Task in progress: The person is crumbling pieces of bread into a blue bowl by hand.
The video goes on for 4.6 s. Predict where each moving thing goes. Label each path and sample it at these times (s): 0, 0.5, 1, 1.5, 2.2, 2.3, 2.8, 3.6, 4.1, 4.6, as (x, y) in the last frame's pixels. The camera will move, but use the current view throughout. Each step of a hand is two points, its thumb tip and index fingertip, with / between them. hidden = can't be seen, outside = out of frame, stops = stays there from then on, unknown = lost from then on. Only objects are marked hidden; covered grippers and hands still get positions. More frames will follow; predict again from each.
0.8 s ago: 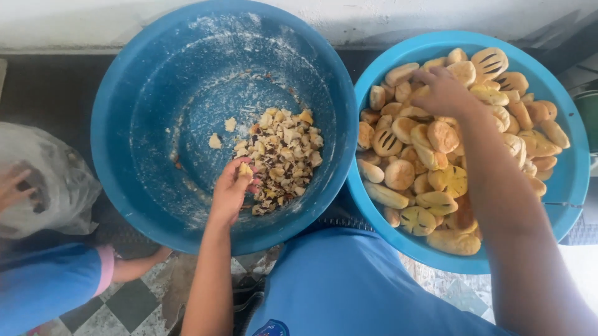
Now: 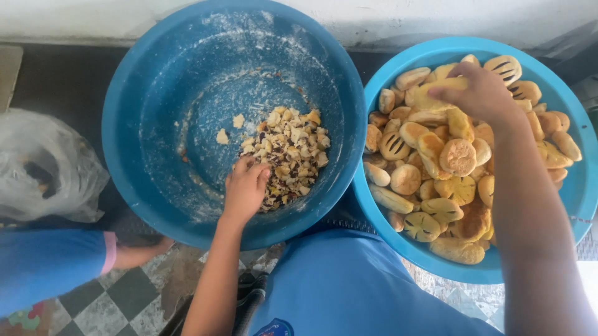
oblong yellow bread roll: (439, 91) (299, 148) (282, 163) (278, 128) (268, 154) (257, 154) (276, 153) (262, 159) (271, 162) (276, 151)
left hand: (265, 169)/(269, 168) (310, 160)/(299, 153) (301, 175)/(302, 169) (274, 152)/(269, 138) (254, 132)/(271, 146) (242, 139)/(259, 146) (262, 147)/(274, 154) (245, 140)/(257, 157) (248, 144)/(269, 158) (279, 150)/(276, 141)
right hand: (430, 90)/(450, 79) (300, 127)/(305, 138) (312, 92)/(303, 103) (292, 123)/(287, 102) (281, 154)/(284, 157) (294, 145)/(291, 138) (280, 161)/(278, 147) (287, 157)/(266, 150) (288, 133)/(280, 138) (277, 155)/(272, 139)

